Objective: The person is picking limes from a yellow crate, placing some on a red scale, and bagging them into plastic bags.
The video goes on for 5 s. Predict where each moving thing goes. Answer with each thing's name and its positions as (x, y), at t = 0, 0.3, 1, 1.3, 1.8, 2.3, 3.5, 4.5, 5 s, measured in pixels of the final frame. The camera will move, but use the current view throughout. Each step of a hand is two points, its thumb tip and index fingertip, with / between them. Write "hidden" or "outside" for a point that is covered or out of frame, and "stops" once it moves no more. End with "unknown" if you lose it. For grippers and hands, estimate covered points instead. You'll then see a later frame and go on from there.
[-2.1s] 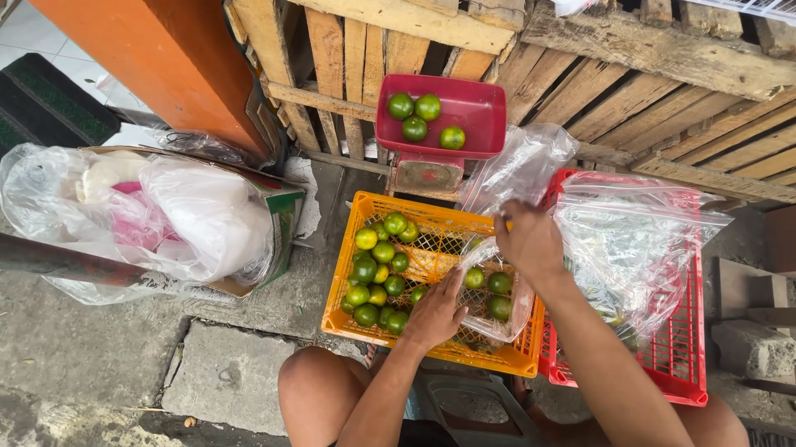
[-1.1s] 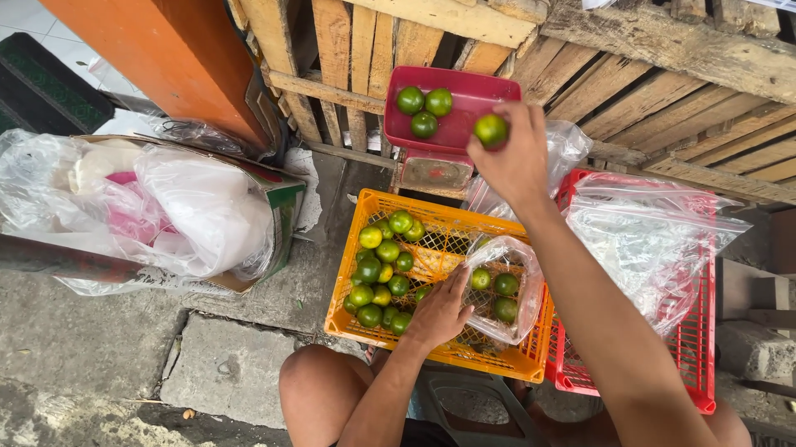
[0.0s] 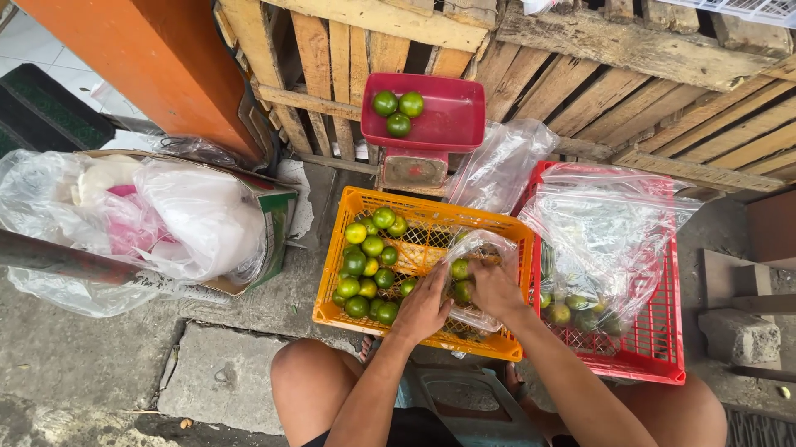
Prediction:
dark green lime: (398, 125) (398, 125) (397, 120) (399, 120) (471, 153) (474, 271) hidden hidden hidden
green lime: (384, 103) (384, 103) (384, 103) (384, 103) (384, 103) (384, 103) (450, 130) (479, 278) hidden
left hand: (452, 299)/(446, 260) (452, 296)/(447, 260) (447, 291)/(443, 255) (447, 291)/(444, 255) (446, 292)/(443, 256) (448, 296)/(442, 259) (448, 293)/(444, 257) (454, 309)/(446, 258) (453, 317)/(448, 265)
right hand: (468, 288)/(470, 275) (469, 194)/(474, 188) (391, 129)/(415, 118) (388, 128)/(416, 121) (481, 153)/(480, 151) (460, 279)/(470, 267) (443, 139)/(458, 123) (477, 296)/(482, 272) (472, 325)/(470, 314)

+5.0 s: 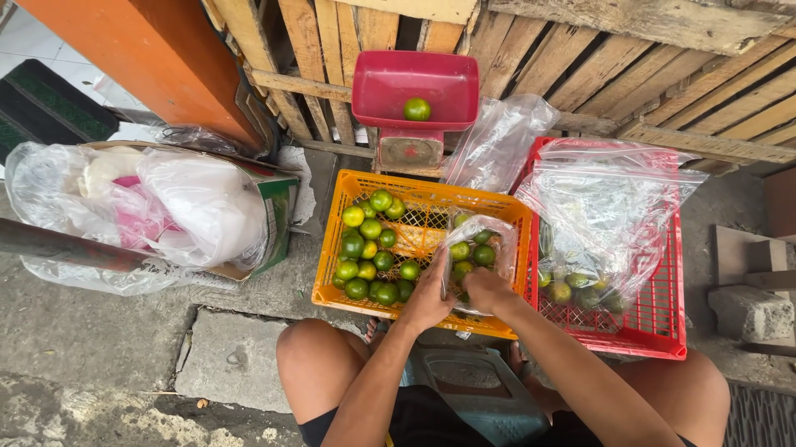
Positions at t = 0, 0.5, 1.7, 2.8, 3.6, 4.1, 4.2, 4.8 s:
bright green lime: (417, 110) (417, 110) (477, 253) hidden hidden hidden hidden hidden
clear zip bag: (479, 258) (478, 263) (474, 260) (474, 268) (469, 266) (475, 261) (468, 255) (460, 277)
left hand: (450, 297)/(445, 246) (449, 289)/(442, 242) (442, 285)/(435, 236) (427, 270)/(428, 266) (453, 262)/(459, 258) (451, 285)/(449, 284) (428, 264)/(423, 267) (421, 282)/(409, 269)
right hand: (473, 306)/(470, 295) (445, 136)/(448, 124) (481, 243)/(485, 241) (514, 292)/(505, 283) (481, 254)/(473, 240) (503, 222)/(494, 213) (508, 224)/(508, 208) (510, 261)/(500, 265)

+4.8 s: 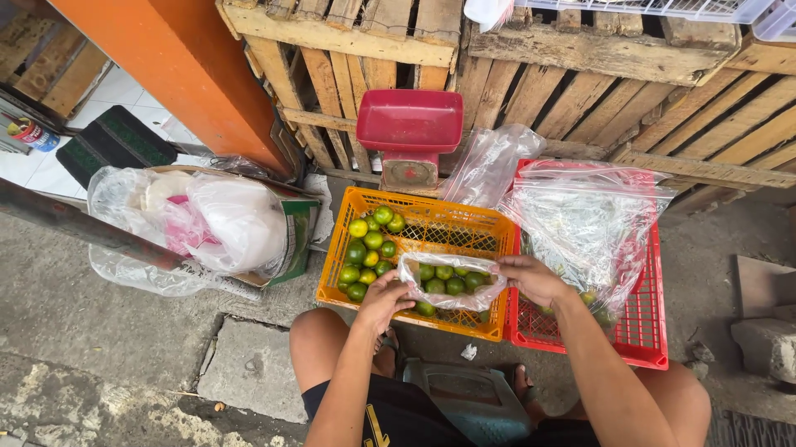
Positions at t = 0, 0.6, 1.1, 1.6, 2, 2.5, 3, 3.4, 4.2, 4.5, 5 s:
clear zip bag: (450, 282) (453, 280) (453, 293) (450, 298) (450, 298) (449, 293) (455, 300) (454, 294) (457, 297) (454, 288) (458, 295)
left hand: (413, 284)/(405, 274) (401, 289)/(396, 282) (398, 312)/(400, 295) (390, 297)/(397, 298) (399, 306)/(398, 304) (391, 304)/(394, 296) (399, 311)/(395, 306) (385, 309)/(385, 311) (389, 306)/(383, 309) (380, 298)/(378, 300) (379, 296)/(383, 300)
right hand: (494, 266)/(487, 271) (508, 265)/(512, 266) (508, 288)/(502, 279) (510, 305)/(497, 294) (499, 312)/(499, 309) (511, 279)/(505, 271) (510, 303)/(508, 298) (533, 306)/(528, 301) (531, 304)/(532, 301) (538, 289)/(543, 291) (550, 294)/(548, 299)

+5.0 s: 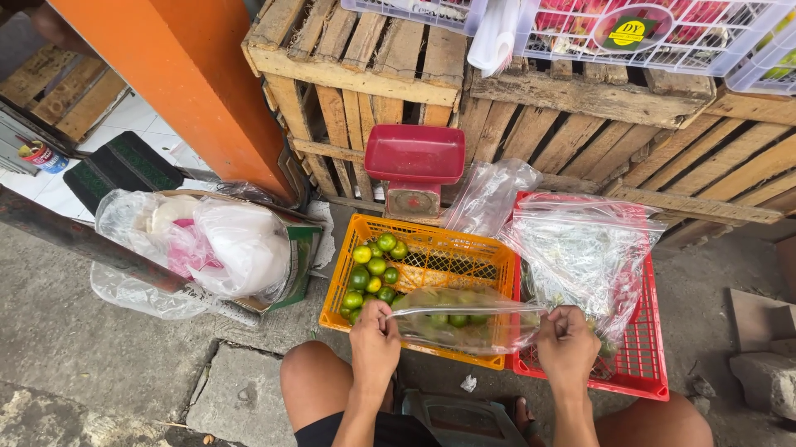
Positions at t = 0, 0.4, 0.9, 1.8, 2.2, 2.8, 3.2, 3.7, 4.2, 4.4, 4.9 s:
clear zip bag: (461, 320) (467, 331) (463, 321) (462, 316) (461, 311) (464, 310) (459, 310) (460, 296) (560, 294) (625, 273) (581, 253)
left hand: (384, 320)/(388, 323) (410, 325)/(404, 322) (384, 330)/(389, 327) (375, 315)/(382, 309) (373, 307)/(382, 302) (382, 318)/(386, 296) (402, 332)/(380, 288) (394, 278)/(402, 282) (448, 242)/(458, 250) (515, 228)/(521, 238) (539, 231)/(539, 236)
right hand: (551, 320)/(549, 325) (534, 333)/(530, 318) (550, 333)/(546, 317) (559, 317)/(557, 304) (578, 297)/(577, 290) (567, 295)/(566, 285) (508, 339)/(518, 285) (512, 277)/(504, 267) (637, 239)/(625, 258) (697, 225)/(702, 245) (637, 245)/(635, 246)

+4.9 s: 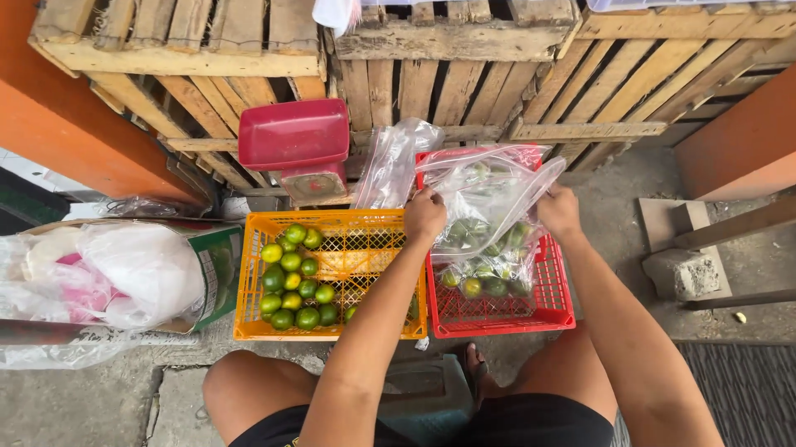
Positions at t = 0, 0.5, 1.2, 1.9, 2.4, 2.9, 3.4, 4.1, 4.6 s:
light green lime: (352, 314) (352, 314) (352, 314) (352, 314) (352, 314) (352, 314) (352, 314) (349, 316) (345, 283)
left hand: (439, 196)/(442, 200) (447, 193)/(434, 189) (480, 202)/(464, 186) (434, 280)/(436, 259) (342, 319)/(342, 309) (321, 311)/(318, 307) (324, 308)/(318, 304) (322, 311)/(317, 307) (328, 304)/(321, 299)
right hand: (534, 190)/(534, 191) (523, 182)/(534, 171) (490, 217)/(489, 185) (493, 238)/(496, 210) (436, 300)/(438, 274) (361, 329)/(367, 319) (364, 324)/(374, 324) (343, 324)/(348, 306) (332, 285)/(338, 275)

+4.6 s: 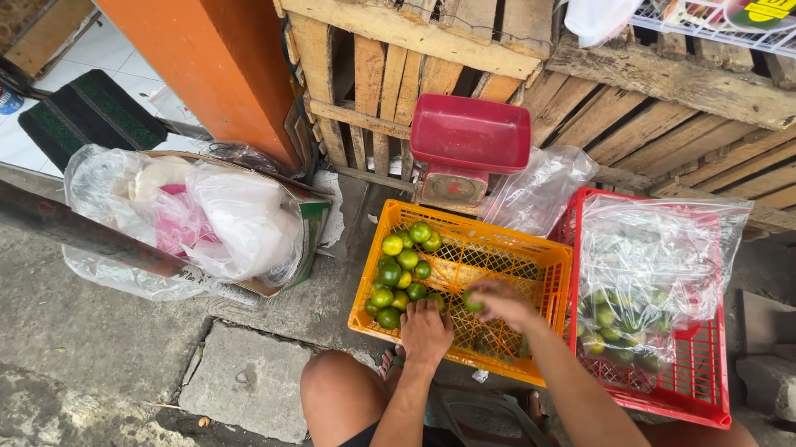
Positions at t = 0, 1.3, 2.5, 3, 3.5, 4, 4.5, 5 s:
light green lime: (474, 300) (448, 143) stops
green lime: hidden hidden (450, 304) (497, 141) (472, 138) (480, 138) stops
dark green lime: hidden hidden hidden hidden hidden hidden (454, 301) (499, 143)
left hand: (445, 316)/(436, 308) (443, 288)/(438, 279) (436, 310)/(431, 297) (441, 306)/(432, 293) (444, 305)/(435, 296) (422, 285)/(419, 271) (414, 290)/(413, 278) (422, 288)/(420, 276)
right hand: (470, 301)/(468, 289) (457, 139)/(466, 125) (442, 314)/(445, 297) (490, 157)/(503, 132) (475, 147)/(480, 128) (438, 324)/(435, 303) (450, 308)/(442, 297) (489, 155)/(509, 126)

